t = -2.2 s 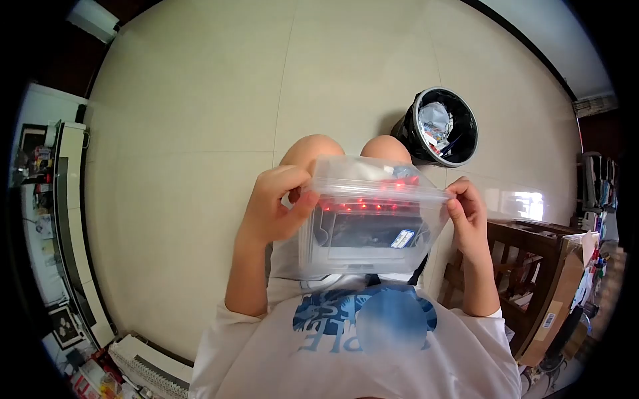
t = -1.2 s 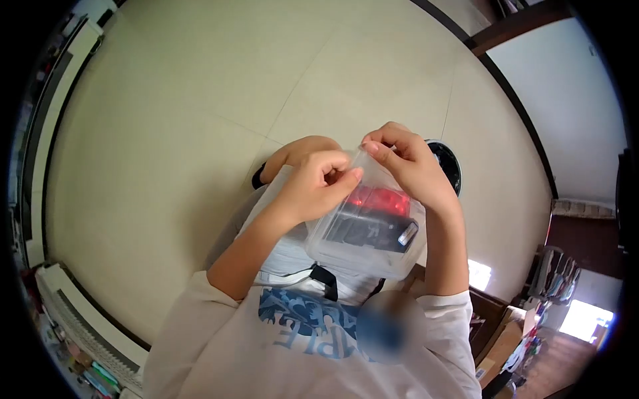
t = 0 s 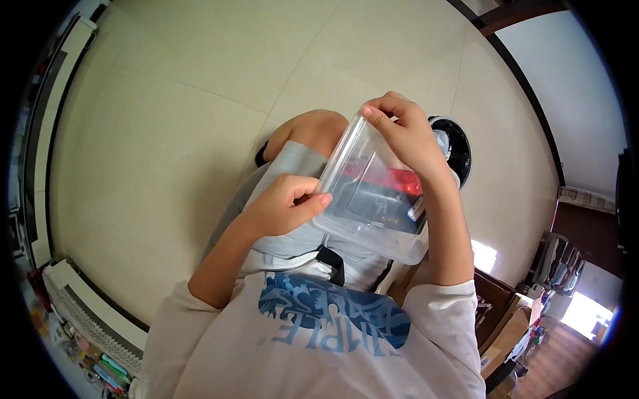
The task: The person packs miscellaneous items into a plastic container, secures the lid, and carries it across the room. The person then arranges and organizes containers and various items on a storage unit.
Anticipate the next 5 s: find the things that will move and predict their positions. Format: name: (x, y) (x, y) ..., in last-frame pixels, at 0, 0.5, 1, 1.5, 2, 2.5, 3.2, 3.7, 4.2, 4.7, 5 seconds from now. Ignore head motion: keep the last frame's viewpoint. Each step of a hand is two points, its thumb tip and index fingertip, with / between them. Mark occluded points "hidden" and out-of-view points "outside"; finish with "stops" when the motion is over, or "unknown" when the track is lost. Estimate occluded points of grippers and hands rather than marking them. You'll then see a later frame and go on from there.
clear lidded container with black and red items: (377, 192) (376, 191) (390, 188) (403, 160) (406, 136) (403, 138) (401, 143) (401, 142) (405, 140) (403, 143) (400, 146)
left hand: (327, 199)/(297, 208) (325, 206)/(298, 214) (326, 223)/(301, 230) (347, 190)/(325, 209) (353, 163)/(336, 189) (348, 175)/(336, 193) (336, 182)/(320, 199) (388, 190)/(393, 221) (389, 180)/(389, 214) (386, 185)/(384, 215) (380, 189)/(374, 221)
right hand: (364, 112)/(367, 114) (348, 135)/(362, 117) (430, 252)/(424, 263) (440, 224)/(427, 232) (411, 197)/(385, 196) (380, 185)/(361, 202) (436, 200)/(419, 207) (433, 194)/(420, 203) (433, 188)/(421, 196) (417, 192)/(408, 201) (445, 199)/(429, 206)

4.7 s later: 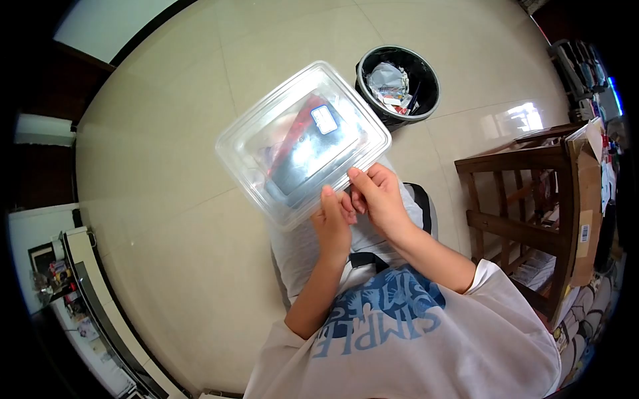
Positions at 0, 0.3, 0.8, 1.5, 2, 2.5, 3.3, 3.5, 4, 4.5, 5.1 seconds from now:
clear lidded container with black and red items: (304, 144) (306, 146) (305, 154) (325, 170) (337, 171) (333, 169) (320, 171) (310, 162) (300, 154) (291, 96) (184, 73)
left hand: (323, 186)/(348, 208) (321, 194)/(345, 219) (329, 203)/(347, 226) (374, 249)/(362, 220) (372, 169)/(366, 156) (376, 169)/(367, 160) (318, 107)/(306, 107) (295, 98)/(289, 99) (292, 107)/(278, 98) (289, 63)/(279, 58) (182, 190)/(185, 194)
right hand: (353, 167)/(355, 181) (392, 142)/(387, 160) (390, 150)/(398, 158) (394, 149)/(392, 137) (405, 150)/(396, 129) (405, 147)/(398, 135) (381, 136)/(374, 130) (367, 116)/(366, 124) (351, 106)/(341, 102) (320, 71)/(327, 94) (171, 31)/(198, 63)

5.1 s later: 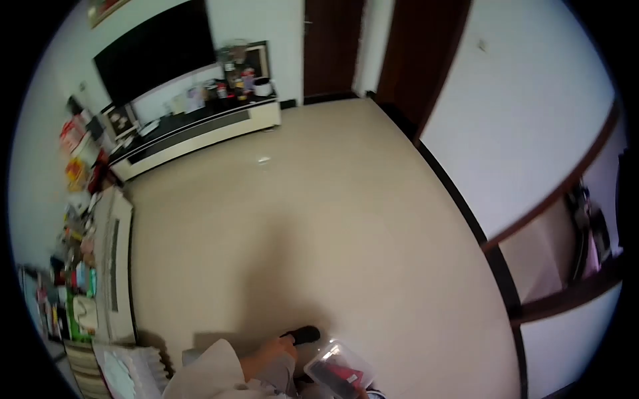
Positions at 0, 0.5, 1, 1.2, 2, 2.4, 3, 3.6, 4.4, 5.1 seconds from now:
clear lidded container with black and red items: (339, 369) (289, 311) (192, 255) (171, 254) (119, 267) (86, 268) (64, 283) (64, 295) (51, 294) (51, 294)
left hand: (292, 343)/(290, 337) (224, 310)/(225, 309) (184, 305)/(187, 309) (158, 290)/(170, 301) (127, 289)/(133, 290) (84, 294)/(89, 295) (116, 332)/(118, 330) (100, 336)/(101, 334) (58, 337)/(59, 337) (83, 352)/(84, 350)
right hand: (359, 368)/(350, 363) (281, 293)/(281, 295) (200, 251)/(205, 262) (178, 240)/(182, 252) (111, 254)/(113, 258) (82, 254)/(87, 261) (65, 281)/(67, 287) (66, 300)/(68, 304) unknown

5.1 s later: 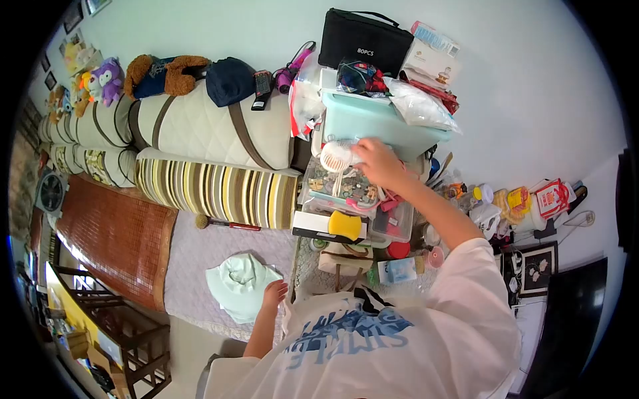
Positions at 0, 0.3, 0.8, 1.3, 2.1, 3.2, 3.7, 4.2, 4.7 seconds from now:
white handheld fan: (344, 156) (414, 65) (409, 79) stops
clear bag of puzzle pieces: (339, 185) (339, 185) (339, 185) (339, 185) (368, 147) (427, 76) stops
pink jump rope: (387, 201) (387, 201) (387, 201) (387, 201) (387, 201) (384, 189) (399, 203) (401, 199) (389, 201)
clear container with green package: (337, 203) (337, 203) (337, 203) (337, 203) (337, 203) (337, 203) (341, 187) (343, 188) (350, 183)
left hand: (279, 283)/(282, 280) (273, 277)/(274, 273) (297, 278)/(300, 276) (294, 281)/(297, 279) (293, 286)/(295, 283) (312, 255)/(309, 251) (321, 189)/(320, 200) (318, 190)/(316, 196) (320, 176)/(322, 172)
right hand: (357, 166)/(354, 151) (423, 81)/(425, 61) (418, 85)/(419, 72) (348, 209)/(339, 180) (400, 172)/(398, 139) (355, 212)/(355, 196) (402, 237)/(411, 221) (407, 221)/(413, 213) (406, 220)/(408, 212)

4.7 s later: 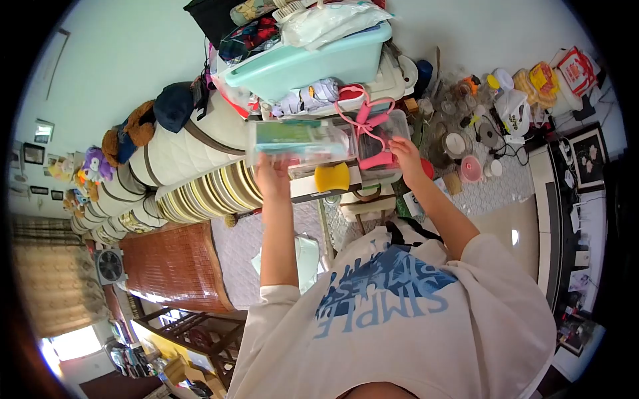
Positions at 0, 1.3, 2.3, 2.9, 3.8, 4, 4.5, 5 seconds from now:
clear container with green package: (300, 141) (395, 6) outside stops
clear container with red and white packets: (319, 160) (314, 147) (317, 149) (304, 149) (229, 237) (238, 267) (304, 322) outside
left hand: (263, 151)/(266, 145) (290, 158)/(283, 164) (290, 153)/(296, 157) (263, 158)/(275, 167) (219, 276)/(230, 265) (236, 305)/(244, 295) (314, 356)/(316, 340) outside
right hand: (393, 148)/(394, 137) (454, 50)/(462, 28) (344, 20)/outside (378, 180)/(368, 168) (337, 248)/(327, 240) (334, 265)/(323, 259) (334, 309)/(319, 280) (362, 387)/(350, 383)

